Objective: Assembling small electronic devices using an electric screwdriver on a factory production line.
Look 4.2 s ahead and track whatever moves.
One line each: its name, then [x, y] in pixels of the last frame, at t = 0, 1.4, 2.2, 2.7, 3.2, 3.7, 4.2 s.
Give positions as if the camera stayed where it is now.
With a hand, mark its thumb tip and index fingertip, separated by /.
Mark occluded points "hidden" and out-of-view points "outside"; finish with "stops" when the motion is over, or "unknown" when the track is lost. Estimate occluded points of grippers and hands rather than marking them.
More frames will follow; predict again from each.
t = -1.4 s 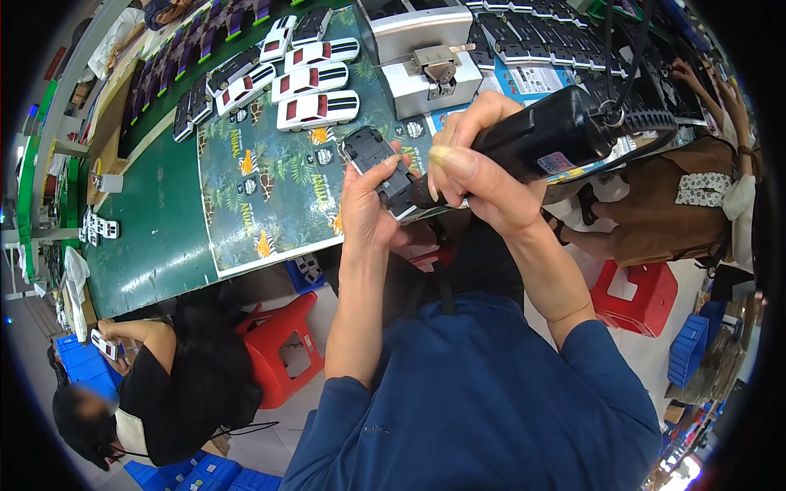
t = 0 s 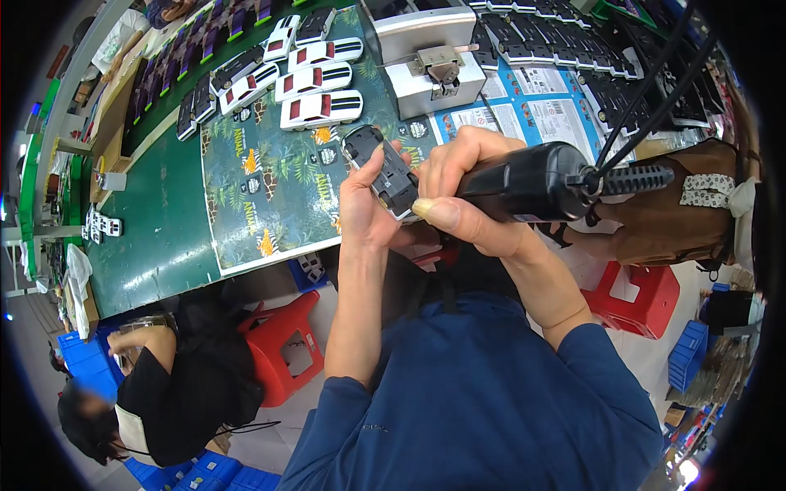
black electric screwdriver: [516, 184] [603, 173] [680, 226] [654, 125] [490, 6] [557, 56] [529, 77]
white toy car with black underside: [383, 171] [97, 290] hidden hidden hidden hidden hidden
white toy car with black underside: hidden hidden [589, 101] [431, 190] [425, 180] [431, 183] [433, 191]
left hand: [378, 149]/[386, 138] [407, 207]/[395, 179] [603, 107]/[577, 84] [425, 157]/[433, 160] [420, 149]/[429, 149] [435, 161]/[436, 151] [442, 165]/[442, 150]
right hand: [422, 206]/[449, 192] [565, 165]/[570, 146] [645, 232]/[652, 210] [621, 91]/[623, 90] [409, 4]/[428, 12] [487, 40]/[493, 38] [434, 82]/[462, 90]

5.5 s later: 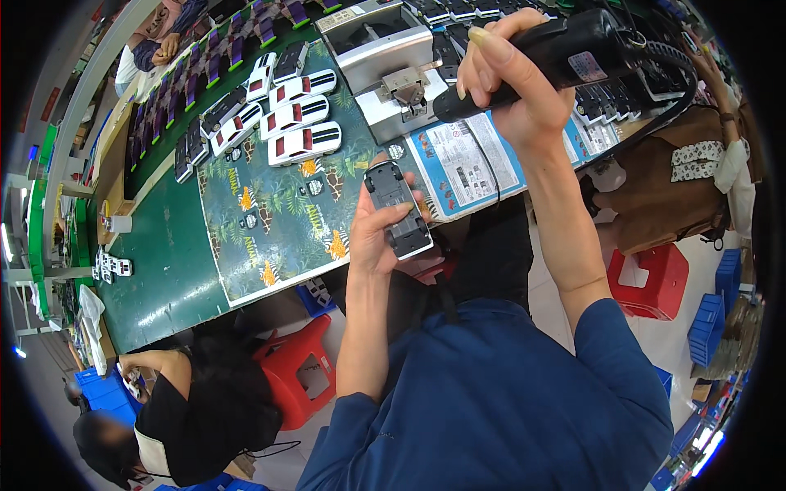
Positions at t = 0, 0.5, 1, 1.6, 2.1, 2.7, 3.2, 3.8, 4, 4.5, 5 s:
black electric screwdriver: [547, 61] [508, 119] [478, 169] [479, 174] [496, 188] [511, 166] [503, 136] [456, 30] [434, 17] [498, 137] [475, 155]
white toy car with black underside: [399, 210] [371, 181] [349, 141] [362, 142] [374, 147] [379, 159] [370, 175] [372, 196] stops
left hand: [407, 211]/[385, 159] [377, 175]/[342, 137] [363, 132]/[303, 92] [372, 131]/[313, 93] [381, 137]/[335, 90] [385, 157]/[338, 98] [381, 161]/[360, 130] [388, 189]/[371, 163] stops
right hand: [476, 42]/[490, 47] [434, 137]/[448, 116] [409, 194]/[409, 136] [413, 195]/[432, 118] [424, 208]/[450, 117] [441, 195]/[457, 130] [445, 151]/[452, 127] [383, 33]/[399, 41] [358, 28]/[383, 37] [456, 132]/[455, 131] [397, 190]/[423, 174]

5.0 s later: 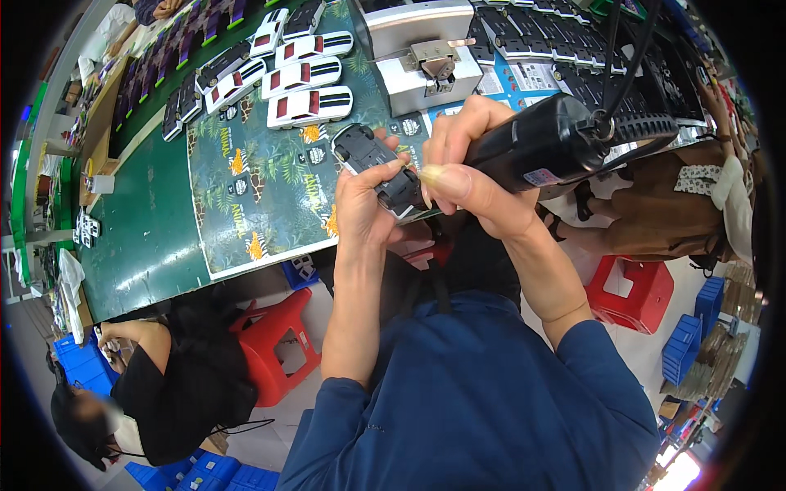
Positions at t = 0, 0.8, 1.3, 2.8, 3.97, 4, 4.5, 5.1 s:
black electric screwdriver: [522, 147] [528, 179] [577, 172] [690, 207] [569, 77] [568, 80] [525, 99] [530, 108]
white toy car with black underside: [378, 171] [376, 169] [227, 198] hidden hidden hidden hidden hidden
white toy car with black underside: hidden hidden hidden [622, 173] [469, 192] [473, 191] [494, 169] [528, 182]
left hand: [396, 164]/[383, 133] [390, 157]/[379, 129] [261, 226]/[224, 178] [470, 138]/[471, 130] [436, 156]/[436, 145] [436, 157]/[436, 144] [440, 162]/[436, 148] [442, 160]/[438, 146]
right hand: [429, 172]/[458, 158] [445, 206]/[468, 185] [607, 162]/[593, 147] [697, 207]/[687, 183] [495, 47]/[499, 42] [492, 55]/[494, 50] [428, 102]/[459, 101] [431, 114]/[464, 110]

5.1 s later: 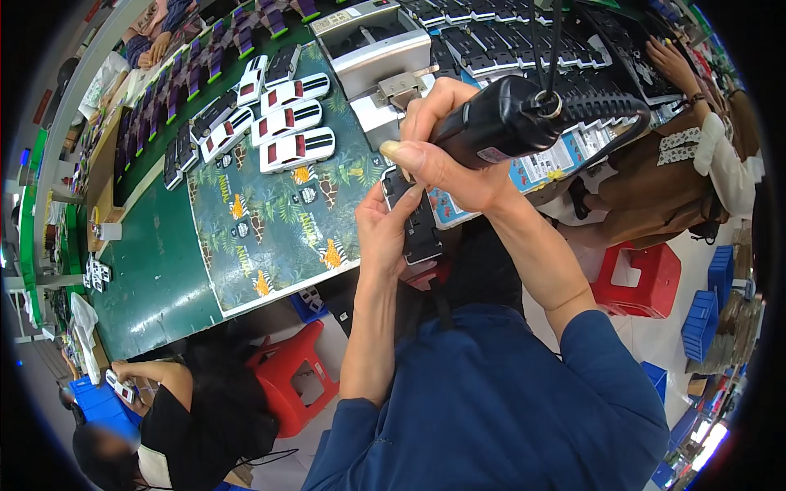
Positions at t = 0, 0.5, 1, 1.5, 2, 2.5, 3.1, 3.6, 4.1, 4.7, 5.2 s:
black electric screwdriver: [481, 129] [471, 36] [505, 99] [503, 162] [500, 182] [527, 184] [544, 176] [647, 204] [672, 202] [547, 59] [433, 23]
white toy car with black underside: [411, 216] [384, 220] [377, 215] [375, 212] [372, 208] [324, 232] [148, 298] [133, 292] hidden hidden hidden
white toy car with black underside: hidden hidden hidden hidden hidden hidden hidden [590, 97] [590, 111] [421, 209] [390, 209]
left hand: [421, 187]/[416, 174] [395, 207]/[378, 173] [393, 198]/[367, 168] [385, 192]/[369, 171] [371, 180]/[380, 171] [353, 175]/[365, 166] [240, 283]/[188, 251] [515, 146]/[497, 123] [561, 107]/[533, 90] [403, 187]/[399, 185] [405, 182]/[406, 179]
right hand: [393, 152]/[421, 143] [404, 25]/[419, 37] [442, 89]/[449, 100] [421, 190]/[440, 180] [412, 220]/[440, 202] [497, 202]/[488, 176] [572, 162]/[554, 149] [640, 211]/[627, 189] [649, 211]/[643, 193] [483, 27]/[491, 32] [358, 27]/[382, 44]

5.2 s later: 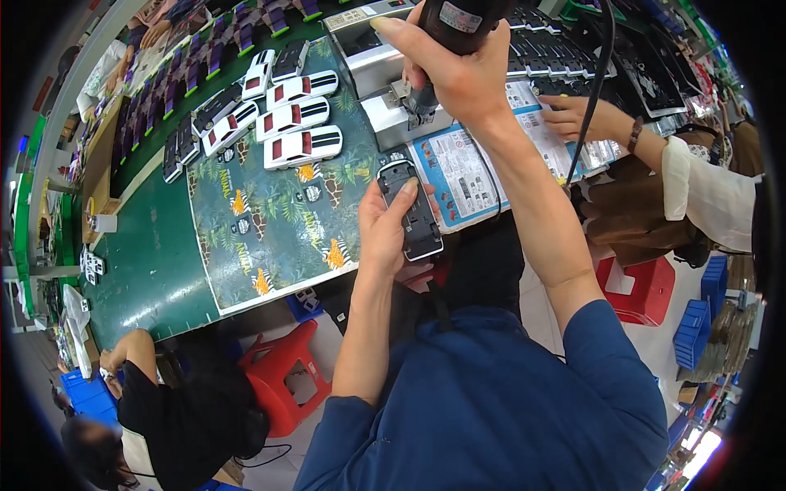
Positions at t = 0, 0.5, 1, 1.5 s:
black electric screwdriver: [457, 27] [521, 106] [496, 126] [498, 134]
white toy car with black underside: [410, 211] [424, 218] [420, 216] [433, 222]
left hand: [412, 184]/[412, 180] [426, 189]/[421, 175] stops
right hand: [381, 24]/[404, 44] [454, 101]/[457, 103] [405, 147]/[434, 139] [410, 156]/[440, 146]

